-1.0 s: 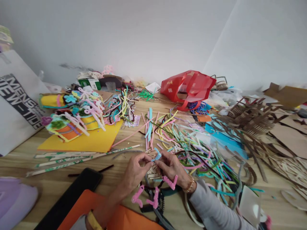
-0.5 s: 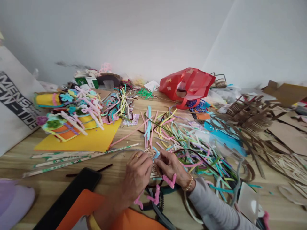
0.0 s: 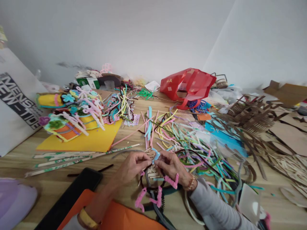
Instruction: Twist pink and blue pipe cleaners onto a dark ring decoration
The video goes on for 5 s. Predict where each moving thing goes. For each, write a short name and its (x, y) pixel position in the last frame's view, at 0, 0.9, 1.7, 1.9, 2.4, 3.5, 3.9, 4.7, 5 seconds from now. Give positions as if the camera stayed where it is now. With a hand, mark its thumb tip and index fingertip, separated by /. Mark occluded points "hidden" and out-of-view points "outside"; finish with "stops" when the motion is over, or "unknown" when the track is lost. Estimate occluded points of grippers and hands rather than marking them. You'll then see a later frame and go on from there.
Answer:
dark ring with pink and blue pipe cleaners: (154, 181) (155, 183) (155, 176) (155, 176) (154, 175) (159, 182) (158, 178) (156, 176) (155, 174)
left hand: (152, 162)/(152, 167) (156, 167)/(156, 170) (153, 158)/(153, 161) (153, 158)/(152, 163) (153, 159)/(153, 164) (154, 167)/(160, 170) (152, 163)/(157, 165) (150, 163)/(155, 163) (150, 161)/(153, 160)
right hand: (154, 162)/(156, 165) (155, 164)/(157, 167) (159, 156)/(156, 159) (158, 158)/(156, 158) (157, 162)/(156, 163) (158, 164)/(159, 166) (157, 160)/(158, 163) (158, 163)/(154, 164) (157, 158)/(153, 161)

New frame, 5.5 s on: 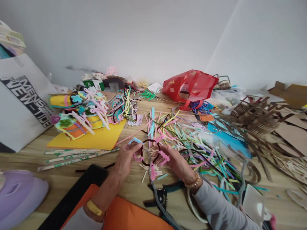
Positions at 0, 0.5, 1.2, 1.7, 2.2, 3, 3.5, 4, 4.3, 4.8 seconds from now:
dark ring with pink and blue pipe cleaners: (150, 153) (157, 152) (158, 154) (155, 164) (155, 162) (148, 163) (153, 167) (154, 166) (154, 168) (153, 169)
left hand: (143, 145)/(140, 144) (146, 147)/(148, 145) (149, 150)/(152, 150) (153, 151)/(153, 154) (150, 150)/(151, 159) (148, 144)/(151, 145) (155, 153)/(156, 151) (154, 154)/(159, 154) stops
right hand: (167, 146)/(156, 149) (164, 149)/(160, 147) (166, 149)/(162, 148) (160, 156)/(157, 151) (162, 153)/(161, 150) (161, 157)/(156, 148) (162, 155)/(158, 156) (162, 154)/(158, 156) (161, 155)/(158, 157) (159, 157)/(156, 158)

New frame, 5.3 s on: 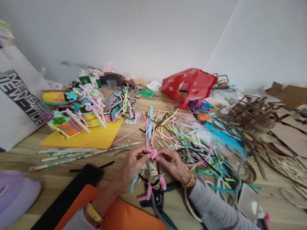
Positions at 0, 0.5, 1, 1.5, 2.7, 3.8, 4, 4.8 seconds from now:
left hand: (153, 154)/(155, 155) (153, 154)/(154, 155) (152, 156)/(154, 158) (153, 155)/(152, 156) (153, 155)/(155, 156) (151, 154)/(154, 148) (150, 153)/(153, 149) (154, 155)/(159, 152)
right hand: (156, 158)/(155, 159) (155, 160)/(157, 162) (155, 159)/(154, 161) (156, 158)/(155, 160) (155, 159)/(153, 161) (159, 153)/(156, 154) (160, 153)/(156, 154) (156, 157)/(153, 157)

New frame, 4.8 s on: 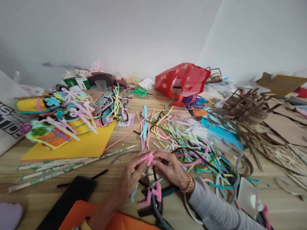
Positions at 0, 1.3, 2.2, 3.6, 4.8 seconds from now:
left hand: (150, 160)/(155, 155) (148, 157)/(151, 156) (148, 160)/(148, 159) (147, 161)/(149, 156) (145, 160)/(147, 156)
right hand: (152, 162)/(148, 163) (153, 159)/(153, 160) (160, 161)/(159, 164) outside (157, 184)/(156, 188)

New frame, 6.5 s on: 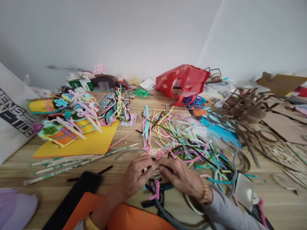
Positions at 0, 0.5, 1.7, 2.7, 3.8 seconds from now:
left hand: (156, 166)/(154, 176) (155, 165)/(154, 173) (151, 154)/(151, 154) (153, 156)/(153, 158) (152, 159)/(152, 160)
right hand: (161, 169)/(158, 174) (160, 167)/(160, 175) (167, 157)/(165, 156) (156, 157)/(155, 157) (154, 157)/(155, 157)

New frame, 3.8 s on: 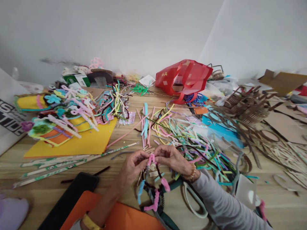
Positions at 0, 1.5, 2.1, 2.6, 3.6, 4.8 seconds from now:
dark ring with pink and blue pipe cleaners: (152, 178) (152, 177) (146, 177) (147, 176) (146, 171) (148, 172)

